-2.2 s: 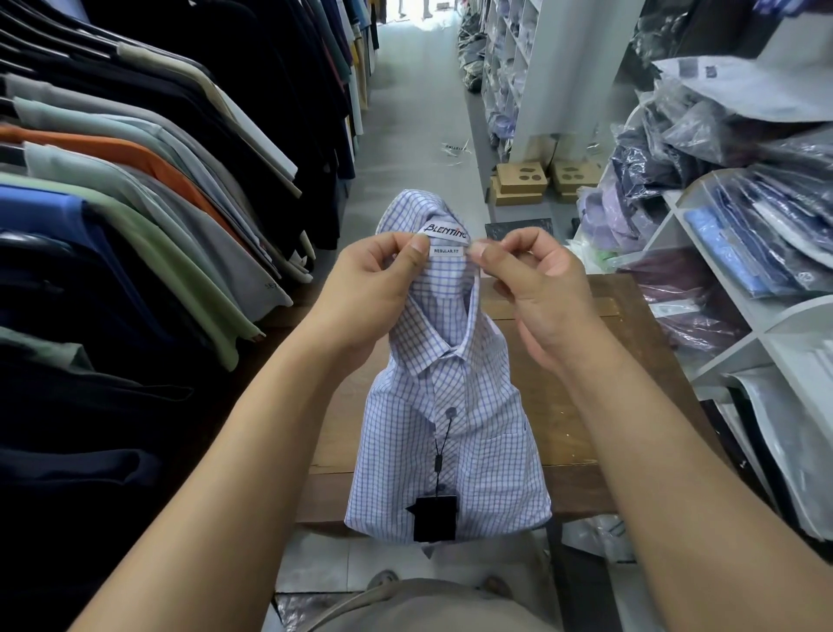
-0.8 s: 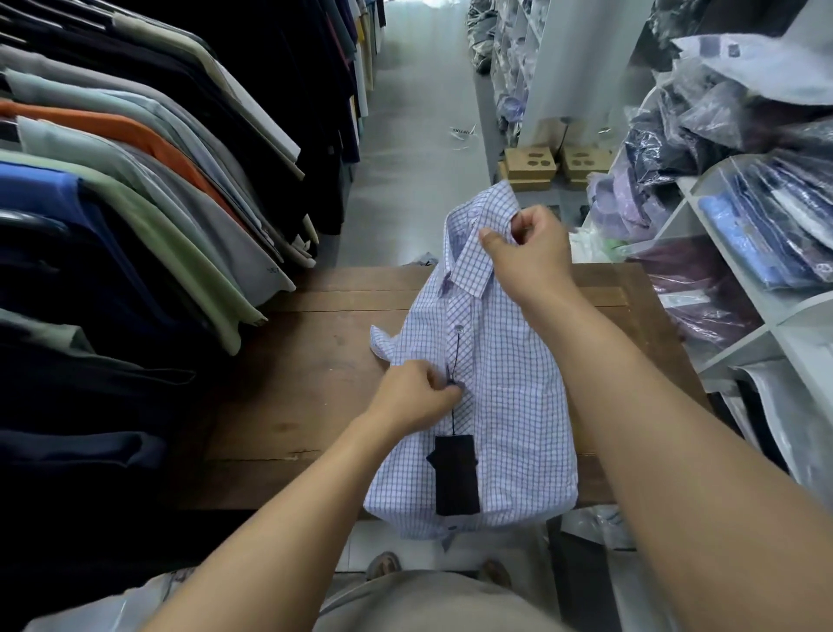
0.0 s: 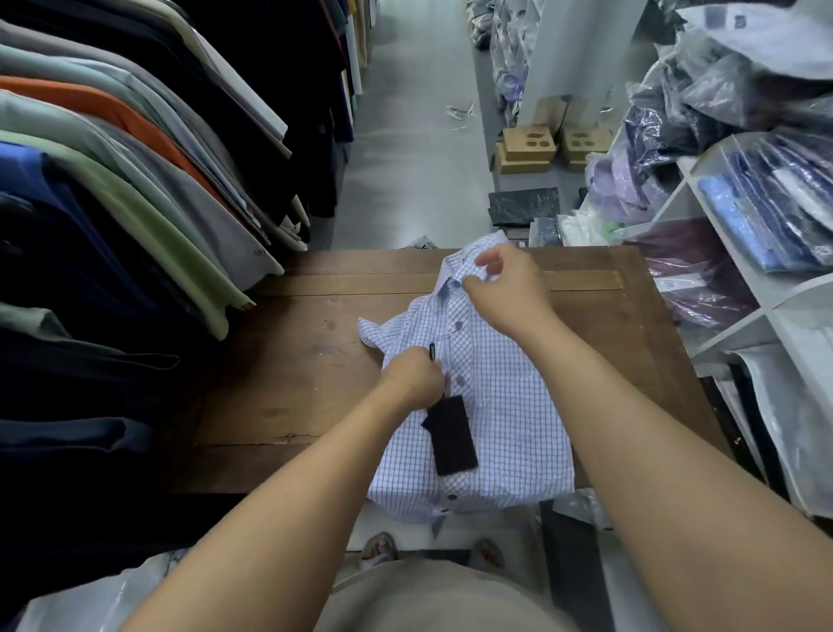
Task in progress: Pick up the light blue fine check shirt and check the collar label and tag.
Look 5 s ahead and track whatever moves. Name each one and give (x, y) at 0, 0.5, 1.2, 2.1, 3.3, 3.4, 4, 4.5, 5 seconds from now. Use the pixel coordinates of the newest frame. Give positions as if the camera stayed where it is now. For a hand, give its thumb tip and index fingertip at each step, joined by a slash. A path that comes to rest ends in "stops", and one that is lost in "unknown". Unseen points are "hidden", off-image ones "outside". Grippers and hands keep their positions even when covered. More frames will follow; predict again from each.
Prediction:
black hang tags: (450, 434) (428, 345) (420, 320) (426, 326) (432, 312) (431, 316) (433, 323) (426, 323) (425, 310)
left hand: (437, 358)/(429, 372) (419, 287)/(430, 309) (420, 302)/(434, 305) (425, 311)/(442, 306) (430, 301)/(448, 307) (425, 302)/(443, 304) (402, 295)/(428, 305) (412, 301)/(426, 307) (398, 287)/(420, 291)
right hand: (468, 275)/(474, 263) (429, 333)/(424, 325) (436, 302)/(447, 297) (462, 312)/(461, 305) (436, 308)/(427, 307) (441, 316)/(430, 307) (470, 294)/(442, 308) (444, 302)/(426, 303) (439, 336)/(439, 323)

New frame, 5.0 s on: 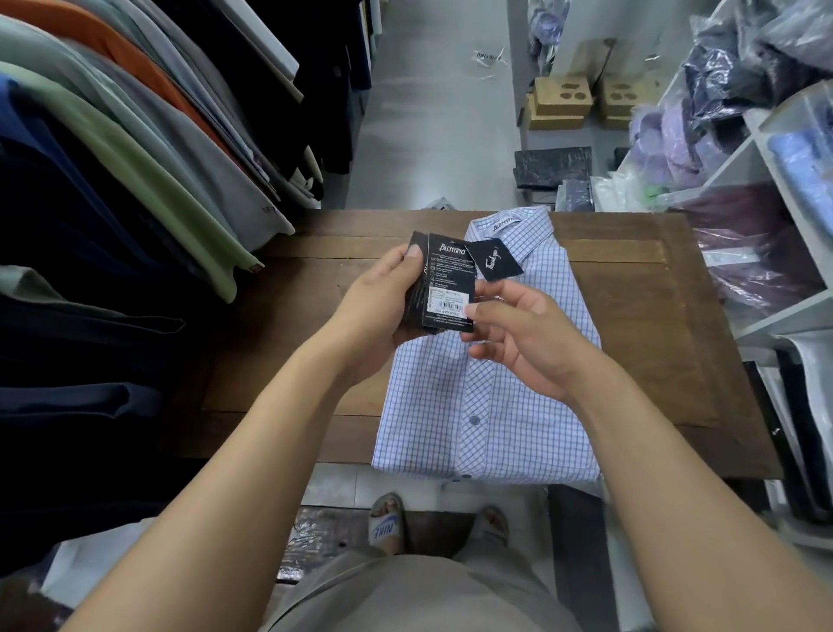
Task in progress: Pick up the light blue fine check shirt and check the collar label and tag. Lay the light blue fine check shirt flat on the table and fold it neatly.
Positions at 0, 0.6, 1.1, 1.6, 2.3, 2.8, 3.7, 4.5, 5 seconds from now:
light blue check shirt: (484, 374) (484, 374) (484, 374) (484, 374) (484, 374) (484, 374) (484, 374) (488, 368) (462, 396)
black hang tags: (450, 280) (460, 289) (463, 292) (462, 303) (467, 308) (471, 313) (446, 336) (440, 336) (437, 390)
left hand: (421, 254)/(445, 259) (438, 324)/(443, 283) (444, 328)/(447, 296) (440, 342)/(443, 304) (440, 349)/(449, 310) (443, 350)/(453, 314) (444, 337)/(450, 322) (417, 324)/(425, 319) (508, 279)/(483, 317)
right hand: (465, 310)/(465, 295) (475, 331)/(470, 303) (481, 330)/(474, 304) (476, 341)/(475, 315) (481, 349)/(479, 320) (481, 351)/(481, 320) (507, 320)/(509, 336) (539, 327)/(529, 322) (445, 361)/(435, 317)

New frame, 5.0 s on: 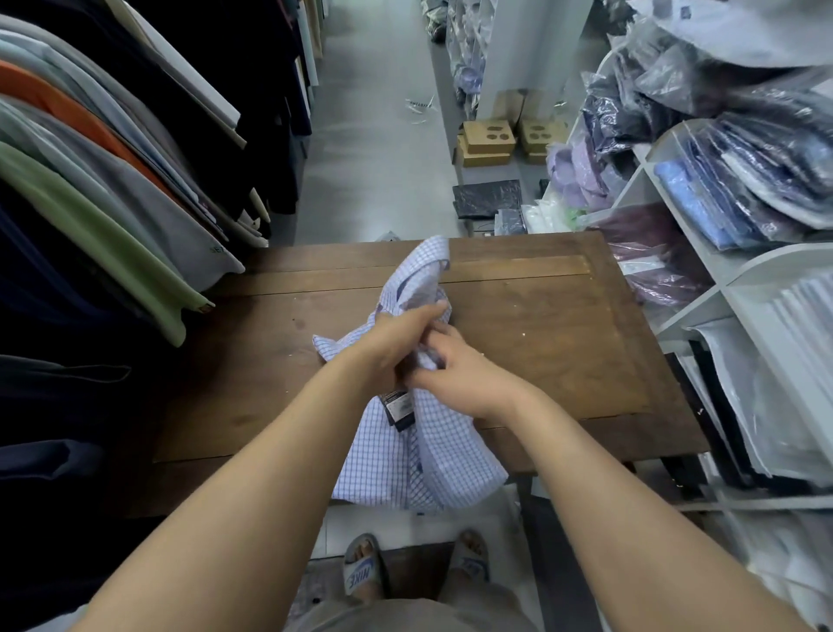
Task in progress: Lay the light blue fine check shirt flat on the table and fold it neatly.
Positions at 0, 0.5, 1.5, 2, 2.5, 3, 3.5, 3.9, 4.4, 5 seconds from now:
light blue check shirt: (423, 410) (480, 404) (422, 419) (446, 399) (433, 378) (428, 366) (412, 375) (411, 377) (411, 376) (395, 384)
left hand: (453, 295)/(436, 334) (472, 337)/(494, 358) (335, 362)/(350, 345) (385, 353)/(386, 329) (366, 398)/(344, 375) (317, 461)/(303, 426) (297, 471)/(278, 433) (271, 461)/(230, 451) (230, 435)/(224, 445) (217, 472)/(215, 464)
right hand: (403, 378)/(390, 337) (545, 339)/(568, 324) (524, 327)/(538, 340) (487, 361)/(521, 332) (450, 389)/(485, 350) (359, 411)/(401, 342) (319, 447)/(324, 370) (322, 458)/(312, 371) (325, 459)/(308, 372) (329, 499)/(295, 389)

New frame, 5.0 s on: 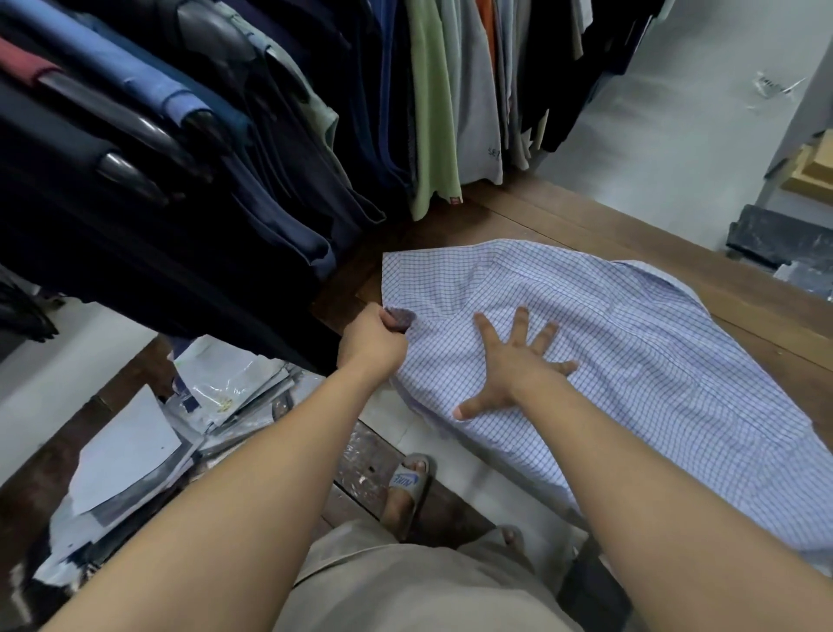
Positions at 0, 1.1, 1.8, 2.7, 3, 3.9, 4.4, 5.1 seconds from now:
light blue check shirt: (599, 371) (574, 353) (574, 348) (565, 346) (572, 352) (590, 383) (594, 375) (589, 375)
left hand: (393, 334)/(394, 327) (724, 449)/(736, 393) (714, 452)/(715, 390) (653, 392)/(663, 351) (686, 428)/(703, 378) (608, 371)/(588, 313) (622, 352)/(609, 296) (580, 354)/(564, 301)
right hand: (457, 417)/(481, 311) (783, 492)/(821, 492) (731, 499)/(787, 490) outside outside (614, 415)/(659, 388) (626, 399)/(672, 376) (616, 409)/(668, 382)

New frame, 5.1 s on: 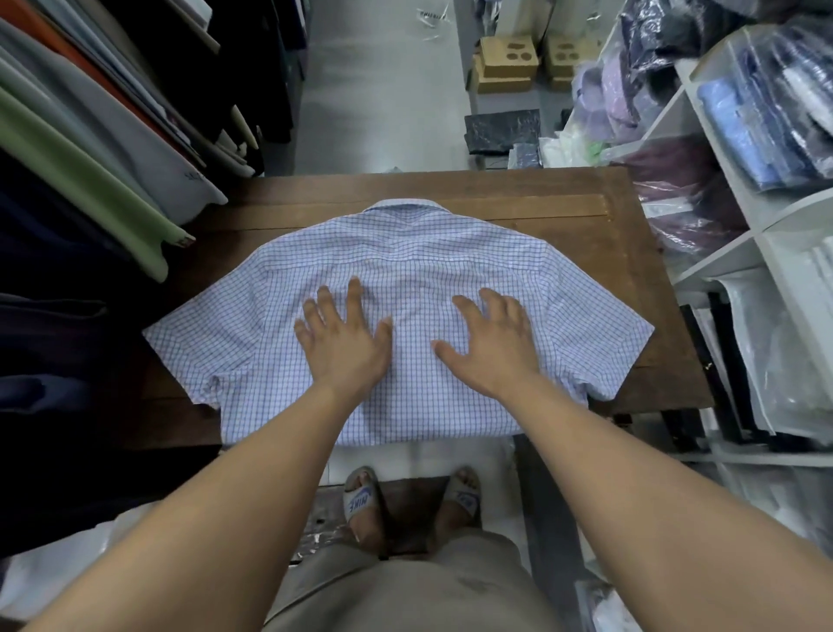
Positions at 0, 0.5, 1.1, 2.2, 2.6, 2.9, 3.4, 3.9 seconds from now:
light blue check shirt: (404, 326) (413, 330) (423, 328) (394, 317) (411, 333) (420, 311) (432, 309) (437, 303)
left hand: (386, 314)/(348, 277) (417, 340)/(368, 296) (417, 340)/(368, 295) (447, 285)/(438, 251) (483, 307)/(467, 250) (569, 356)/(563, 319) (606, 343)/(548, 289) (567, 273)/(562, 290)
right hand: (436, 339)/(460, 293) (456, 359)/(473, 303) (479, 336)/(513, 284) (454, 377)/(472, 301) (547, 377)/(566, 376) (588, 422)/(605, 430) (536, 425)/(544, 435) (566, 419)/(576, 415)

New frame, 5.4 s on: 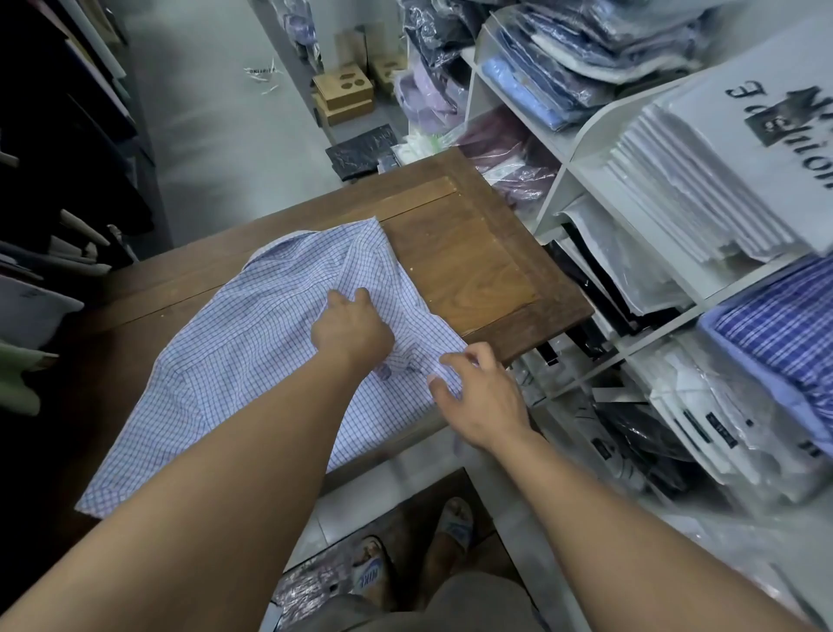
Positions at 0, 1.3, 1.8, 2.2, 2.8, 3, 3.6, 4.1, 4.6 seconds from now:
light blue check shirt: (286, 345) (354, 346) (349, 342) (349, 342) (335, 350) (330, 352) (316, 356) (292, 343) (306, 350)
left hand: (374, 323)/(358, 303) (384, 218)/(375, 242) (378, 218)/(375, 224) (358, 247)/(366, 224) (376, 251)/(357, 228) (377, 261)/(345, 235) (364, 294)/(346, 295) (408, 329)/(396, 291) (435, 345)/(397, 299)
right hand: (434, 380)/(443, 357) (448, 332)/(453, 351) (454, 325)/(456, 344) (459, 326)/(468, 339) (427, 327)/(448, 302) (430, 334)/(428, 309) (398, 368)/(415, 306) (408, 354)/(419, 316) (495, 346)/(513, 374)

